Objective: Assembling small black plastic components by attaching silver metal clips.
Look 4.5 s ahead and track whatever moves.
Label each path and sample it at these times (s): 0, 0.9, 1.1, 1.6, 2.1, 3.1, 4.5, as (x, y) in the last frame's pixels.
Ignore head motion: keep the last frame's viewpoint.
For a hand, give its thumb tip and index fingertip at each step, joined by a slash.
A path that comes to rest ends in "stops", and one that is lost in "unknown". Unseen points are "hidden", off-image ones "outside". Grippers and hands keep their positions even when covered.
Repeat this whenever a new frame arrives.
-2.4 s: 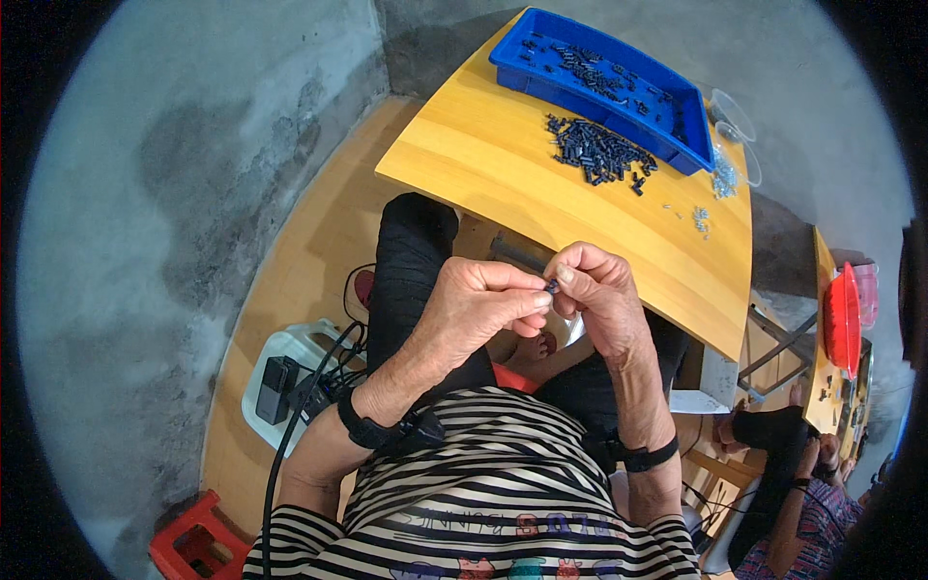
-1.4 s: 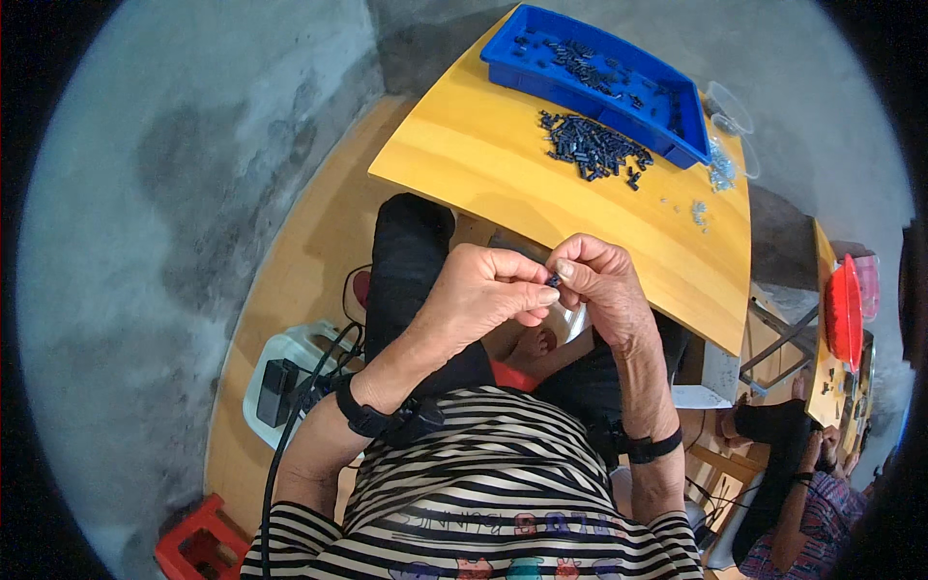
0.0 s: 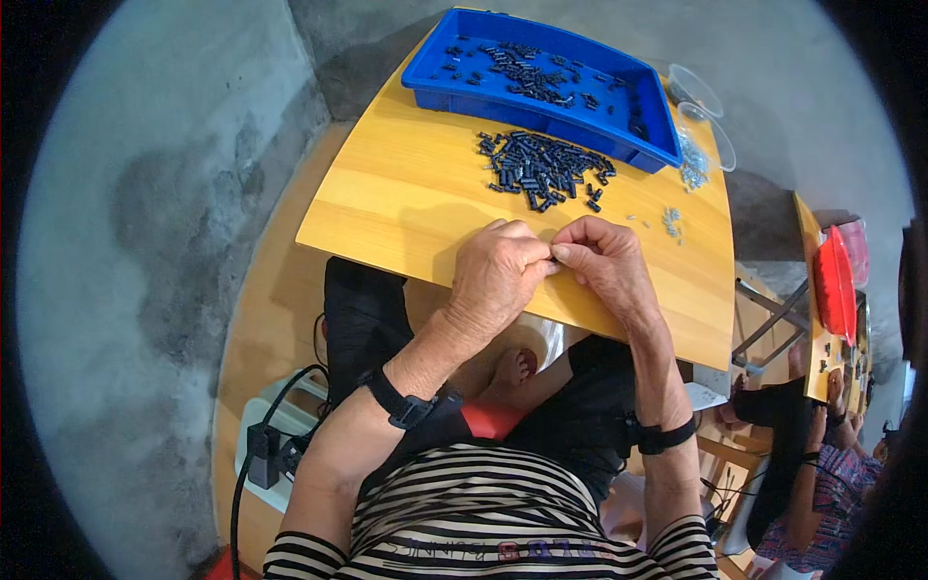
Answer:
right hand: (556, 249)/(556, 251) (603, 166)/(569, 181) (557, 156)/(527, 173) (511, 175)/(507, 190) (509, 181)/(499, 204) (492, 200)/(480, 206) (749, 340)/(759, 322)

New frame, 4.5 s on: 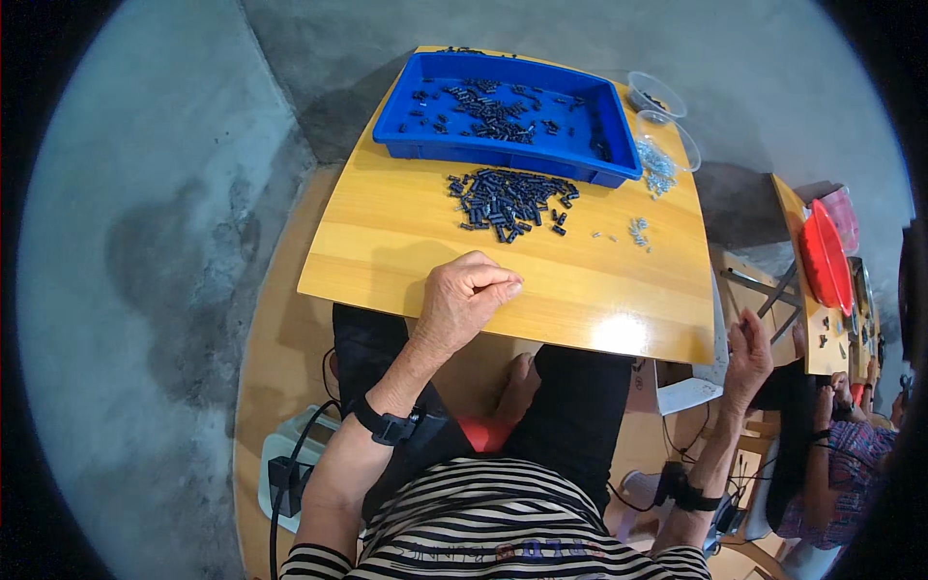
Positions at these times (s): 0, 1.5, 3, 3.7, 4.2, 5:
black plastic tube piece: hidden (502, 250) (487, 265) (462, 244) stops
small black plastic plug: hidden hidden hidden hidden (550, 216) (531, 238)
left hand: (519, 288)/(516, 283) (494, 250)/(494, 233) (483, 268)/(479, 261) (462, 252)/(464, 233) (463, 251)/(463, 232) (463, 258)/(466, 241)
right hand: (736, 332)/(744, 313) (588, 260)/(591, 259) (585, 261)/(585, 259) (532, 261)/(528, 254) (554, 222)/(554, 216) (537, 237)/(536, 237)

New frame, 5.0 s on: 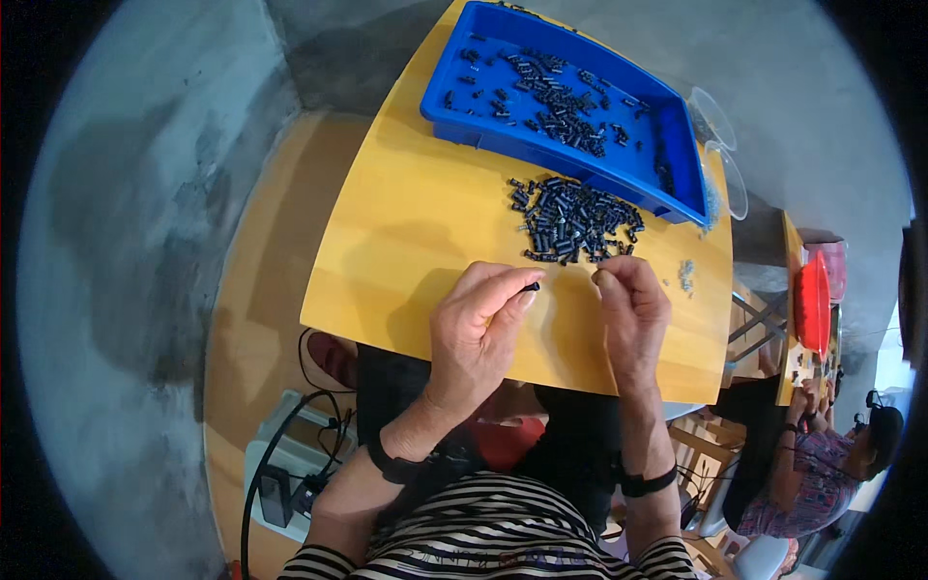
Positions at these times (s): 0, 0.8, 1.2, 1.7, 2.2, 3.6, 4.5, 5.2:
black plastic tube piece: (531, 287) (553, 408) (540, 429) (544, 449) (549, 468) (535, 462) (540, 471) (532, 463)
small black plastic plug: (596, 277) (582, 399) (560, 422) (557, 452) (561, 475) (653, 336) stops
left hand: (525, 298)/(533, 278) (548, 419)/(552, 402) (534, 440)/(539, 420) (537, 462)/(542, 442) (539, 485)/(545, 459) (529, 473)/(535, 455) (531, 480)/(538, 465) (526, 474)/(532, 455)
right hand: (601, 277)/(601, 277) (597, 392)/(584, 383) (577, 415)/(566, 405) (567, 443)/(560, 431) (571, 467)/(559, 457) (649, 275)/(655, 276) (599, 442)/(571, 445) (573, 450)/(553, 450)

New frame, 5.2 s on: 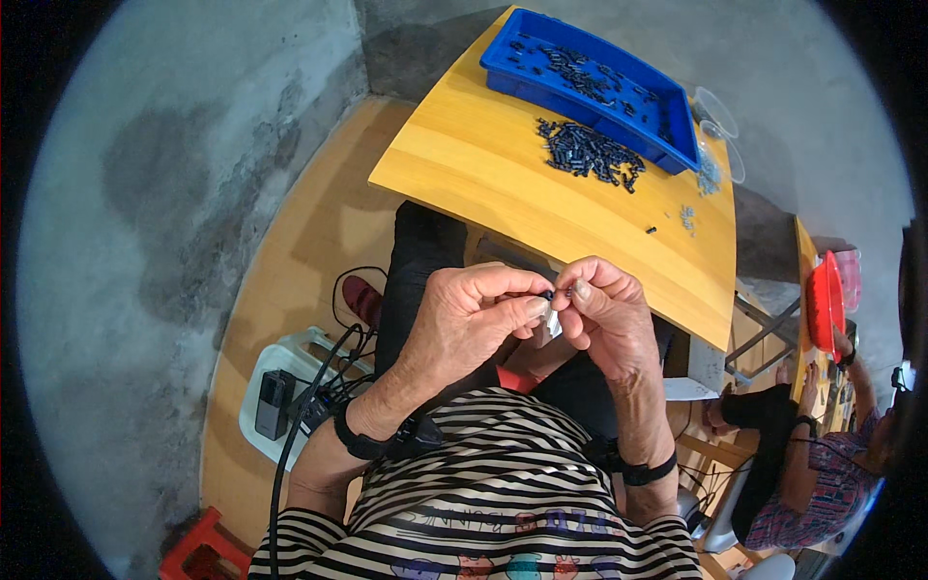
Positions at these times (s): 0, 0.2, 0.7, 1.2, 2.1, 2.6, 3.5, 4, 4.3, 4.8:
small black plastic plug: (651, 229) (651, 229) (651, 229) (651, 229) (651, 229) (651, 229) (651, 229) (651, 229) (651, 229) (604, 265)
small silver metal clip: (568, 291) (571, 285) (563, 292) (557, 298) hidden hidden (547, 295) (535, 296) (543, 302) (544, 304)
right hand: (582, 277)/(564, 282) (583, 271)/(568, 280) (578, 279)/(564, 280) (565, 287)/(558, 288) (555, 300)/(557, 281) (554, 299)/(553, 281) (555, 288)/(549, 281) (626, 259)/(623, 246) (660, 237)/(660, 224) (614, 266)/(610, 260)

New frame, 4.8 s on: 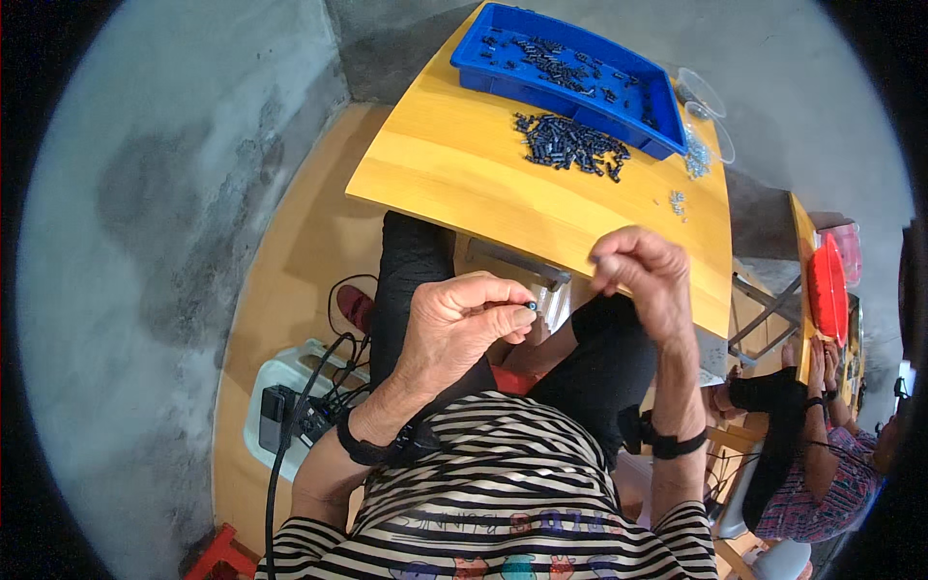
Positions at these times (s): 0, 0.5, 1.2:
small black plastic plug: (594, 261) (538, 309) hidden
right hand: (605, 262)/(600, 255) (544, 312)/(543, 298) (560, 331)/(545, 307)

